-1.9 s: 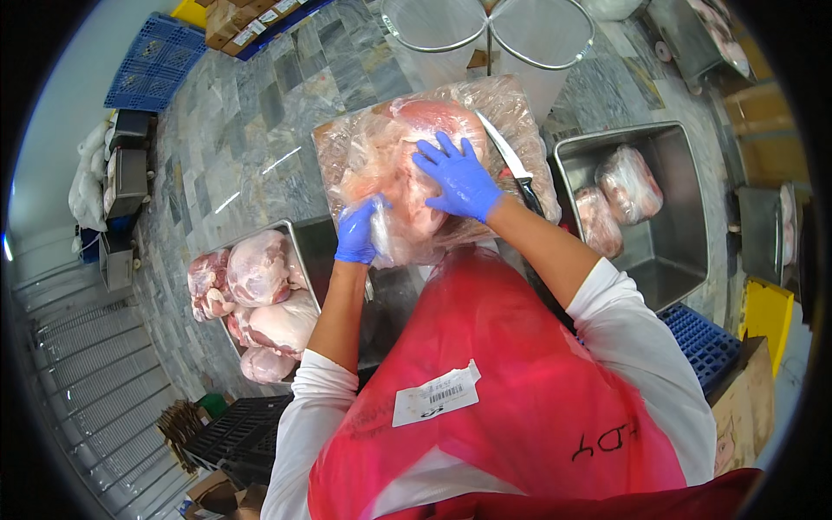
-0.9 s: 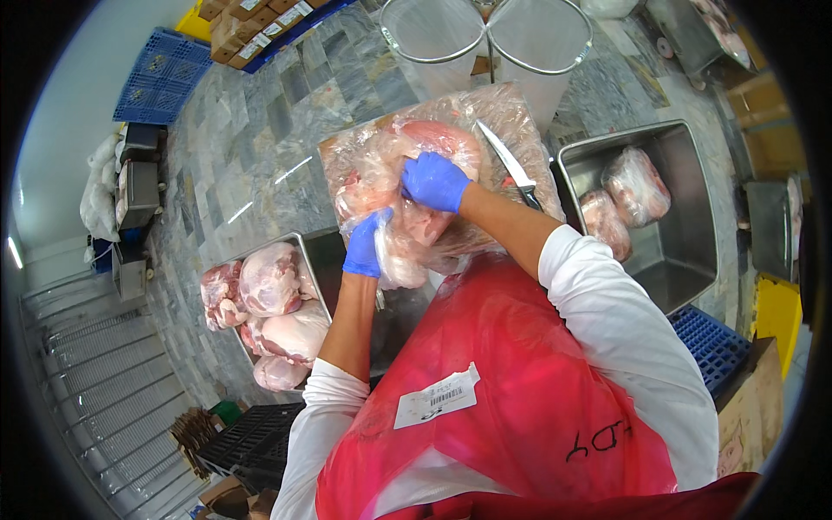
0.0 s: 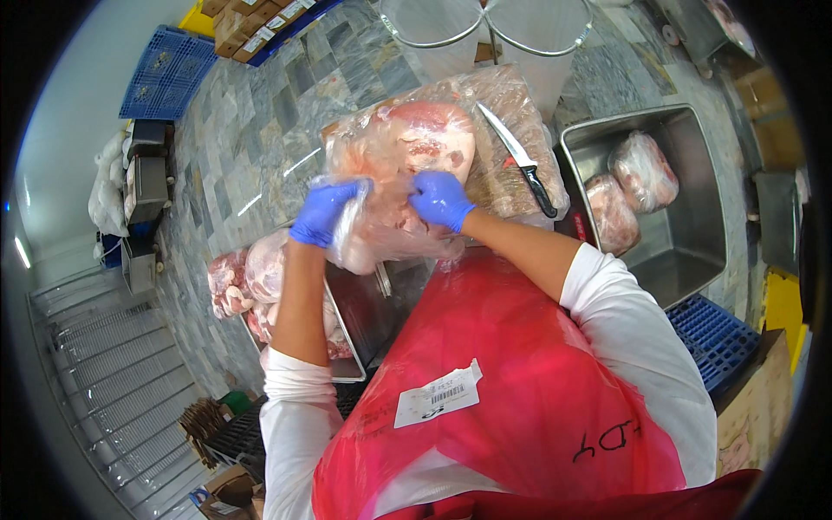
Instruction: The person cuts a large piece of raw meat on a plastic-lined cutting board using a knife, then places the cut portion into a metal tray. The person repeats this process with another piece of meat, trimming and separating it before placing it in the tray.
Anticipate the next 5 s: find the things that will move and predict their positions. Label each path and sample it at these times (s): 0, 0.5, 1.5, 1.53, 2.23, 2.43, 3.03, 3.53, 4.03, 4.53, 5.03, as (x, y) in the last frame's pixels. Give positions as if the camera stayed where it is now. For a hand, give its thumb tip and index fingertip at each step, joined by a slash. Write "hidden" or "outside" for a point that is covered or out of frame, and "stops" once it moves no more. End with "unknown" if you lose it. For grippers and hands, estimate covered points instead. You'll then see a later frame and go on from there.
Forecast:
large piece of raw meat: (419, 169) (421, 169) (432, 163) (432, 164) (437, 164) (439, 165) (433, 169) (427, 160) (432, 155) stops
clear plastic meat wrapper: (370, 208) (386, 149) (387, 130) (387, 131) (391, 143) (394, 142) (396, 134) (382, 180) (394, 183) (400, 187) (394, 182)
black-handled knife: (520, 156) (520, 156) (519, 150) (518, 150) (525, 199) (519, 193) (498, 160) (512, 184) (497, 173) (488, 154) (521, 205)
left hand: (367, 185)/(372, 183) (407, 176)/(383, 125) (398, 130)/(377, 119) (398, 130)/(377, 116) (404, 142)/(386, 119) (408, 142)/(390, 124) (408, 141)/(393, 131) (389, 143)/(361, 135) (398, 150)/(376, 120) (406, 140)/(383, 119) (398, 135)/(377, 116)
right hand: (409, 197)/(414, 193) (437, 168)/(441, 173) (537, 194)/(550, 185) (537, 195)/(549, 186) (570, 244)/(563, 215) (556, 227)/(549, 199) (521, 169)/(521, 159) (543, 232)/(537, 197) (525, 205)/(521, 180) (510, 162)/(500, 146) (554, 254)/(544, 220)

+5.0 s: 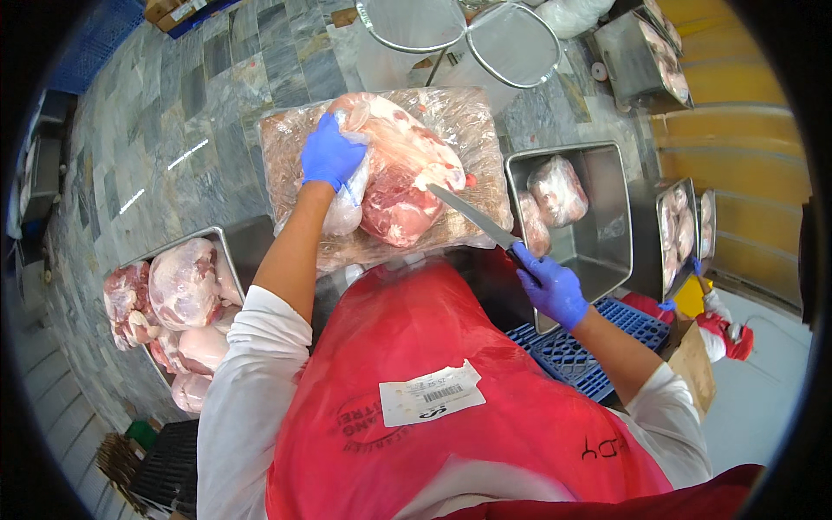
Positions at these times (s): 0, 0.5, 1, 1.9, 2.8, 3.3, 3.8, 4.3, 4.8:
clear plastic meat wrapper: (350, 192) (335, 188) (341, 191) (332, 195) (348, 202) (359, 202) (348, 200) (339, 192) (337, 191)
black-handled knife: (486, 227) (471, 233) (519, 200) (485, 222) (507, 185) (491, 166) (493, 216) (464, 222) (507, 222)
left hand: (366, 140)/(340, 113) (353, 139)/(331, 117) (355, 138)/(332, 113) (340, 142)/(322, 122) (355, 150)/(323, 124) (360, 155)/(320, 124) (353, 145)/(324, 119) (339, 138)/(319, 118) (340, 137)/(321, 115)
right hand: (521, 275)/(517, 246) (497, 285)/(499, 257) (564, 234)/(551, 210) (512, 267)/(511, 240) (558, 207)/(545, 188) (542, 181)/(525, 162) (524, 258)/(517, 232) (482, 266)/(485, 242) (540, 268)/(537, 241)

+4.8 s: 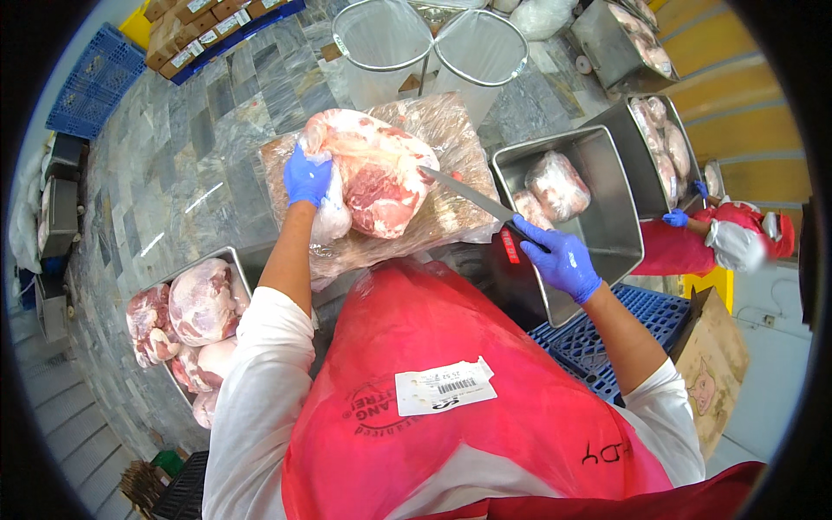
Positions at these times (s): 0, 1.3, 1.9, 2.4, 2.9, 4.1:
large piece of raw meat: (378, 172) (370, 171) (371, 165) (364, 165) (361, 167) (361, 171)
clear plastic meat wrapper: (333, 203) (329, 209) (329, 204) (314, 203) (310, 205) (316, 225)
black-handled knife: (486, 205) (451, 214) (464, 205) (468, 203) (473, 214) (460, 217)
left hand: (329, 153)/(311, 136) (320, 158)/(301, 145) (306, 159)/(290, 153) (281, 166)/(281, 156) (297, 153)/(263, 135) (313, 198)/(300, 168)
right hand: (526, 246)/(519, 220) (474, 254)/(474, 228) (489, 247)/(487, 221) (493, 243)/(490, 217) (505, 257)/(501, 229) (492, 251)/(483, 226)

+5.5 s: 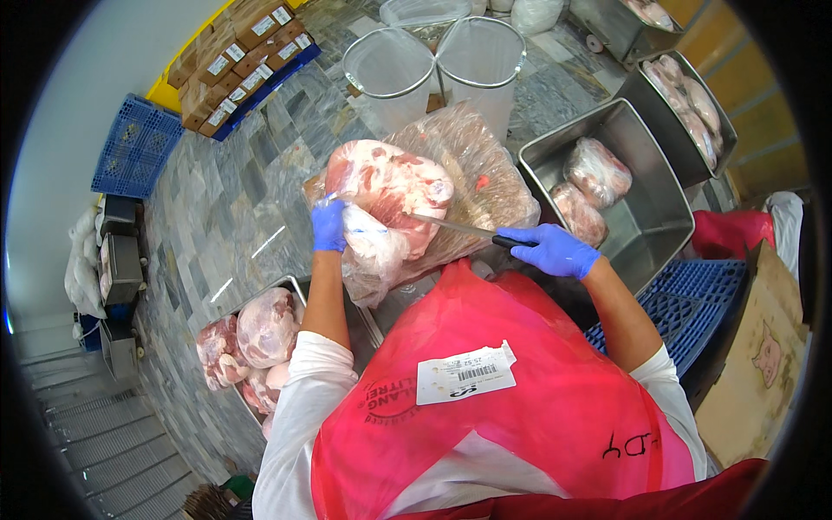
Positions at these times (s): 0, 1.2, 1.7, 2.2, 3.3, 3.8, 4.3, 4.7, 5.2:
large piece of raw meat: (390, 195) (400, 192) (406, 192) (407, 189) (407, 193) (398, 190) (406, 189) stops
clear plastic meat wrapper: (370, 244) (365, 249) (366, 238) (371, 237) (370, 252) (366, 250) (352, 235) (362, 231) (375, 233)
black-handled knife: (474, 230) (488, 210) (474, 199) (436, 170) (460, 201) (465, 206) (482, 205) (465, 198) (430, 169)
left hand: (341, 201)/(344, 198) (344, 199)/(341, 185) (350, 180)/(339, 175) (352, 185)/(345, 175) (347, 197)/(341, 191) (364, 197)/(346, 189) (360, 181)/(354, 166) (366, 178)/(356, 162) (370, 188)/(361, 176)
right hand: (516, 253)/(502, 232) (536, 235)/(520, 212) (528, 213)/(507, 192) (487, 171)/(466, 159) (506, 224)/(487, 200) (505, 238)/(495, 213) (532, 237)/(517, 208) (510, 215)/(492, 195) (465, 171)/(453, 161)

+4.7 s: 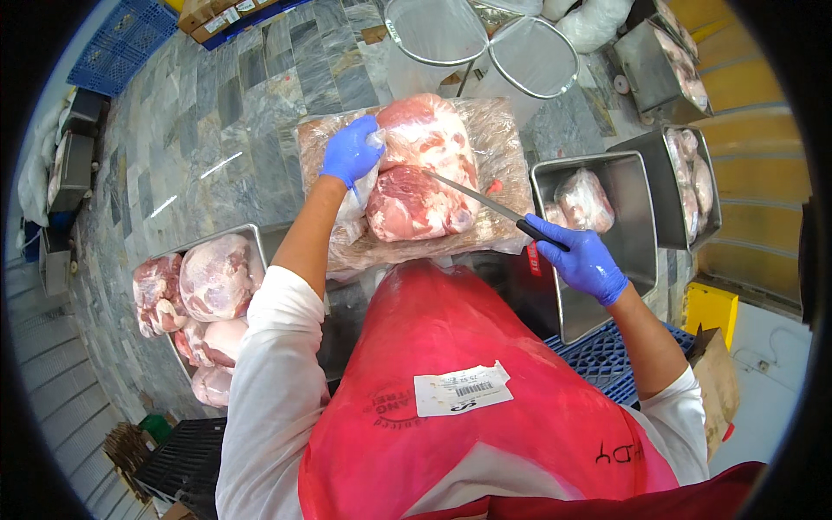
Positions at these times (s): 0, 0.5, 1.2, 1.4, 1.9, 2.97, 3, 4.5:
clear plastic meat wrapper: (356, 198) (373, 206) (364, 214) (366, 209) (377, 210) (385, 214) (386, 216) (387, 202)
black-handled knife: (501, 211) (486, 172) (464, 217) (468, 210) (491, 207) (456, 147) (456, 147) (470, 208)
left hand: (380, 141)/(373, 120) (383, 154)/(376, 138) (371, 155)/(362, 141) (371, 147)/(359, 131) (376, 155)/(365, 147) (382, 162)/(370, 151) (381, 163)/(370, 153) (393, 187)/(394, 166)
right hand: (541, 246)/(529, 219) (528, 193)/(513, 175) (486, 262)/(487, 237) (491, 256)/(491, 231) (530, 250)/(523, 222) (503, 145)/(490, 135) (500, 143)/(487, 134) (497, 249)/(494, 221)

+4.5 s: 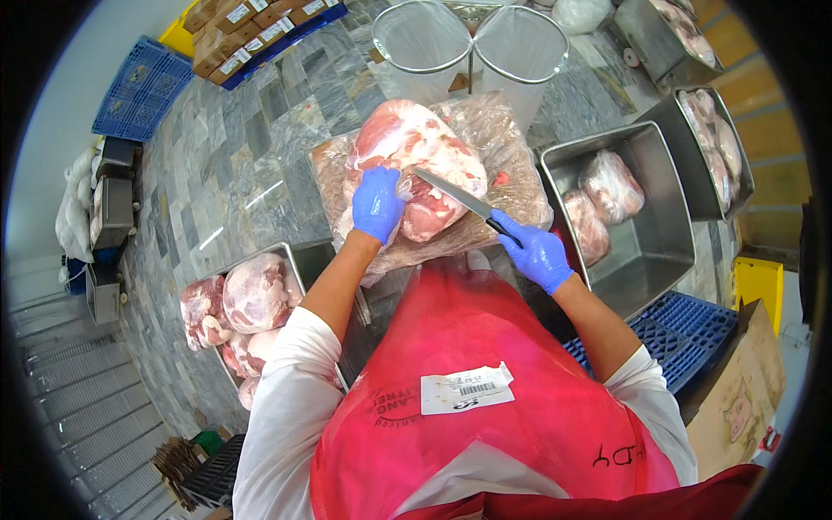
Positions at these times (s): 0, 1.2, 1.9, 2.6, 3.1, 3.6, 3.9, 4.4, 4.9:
large piece of raw meat: (419, 168) (416, 169) (407, 168) (402, 171) stops
clear plastic meat wrapper: (394, 208) (376, 225) (408, 237) (385, 254) (359, 259) (365, 261) (388, 234) (392, 249) (384, 248)
black-handled knife: (471, 203) (439, 182) (419, 178) (452, 204) (511, 208) (523, 196) (480, 179) (485, 152) (473, 166)
left hand: (398, 194)/(395, 175) (372, 184)/(366, 175) (399, 198)/(399, 192) (373, 222)/(369, 220) (338, 233)/(337, 232) (346, 250)/(343, 235) (390, 247)/(399, 230) (392, 260)/(391, 243) (385, 242)/(368, 220)
right hand: (503, 240)/(496, 212) (490, 187)/(480, 174) (462, 184)/(463, 173) (491, 236)/(478, 214) (551, 254)/(547, 231) (548, 236)/(548, 210) (513, 217)/(513, 188) (502, 182)/(503, 154) (396, 216)/(384, 213)

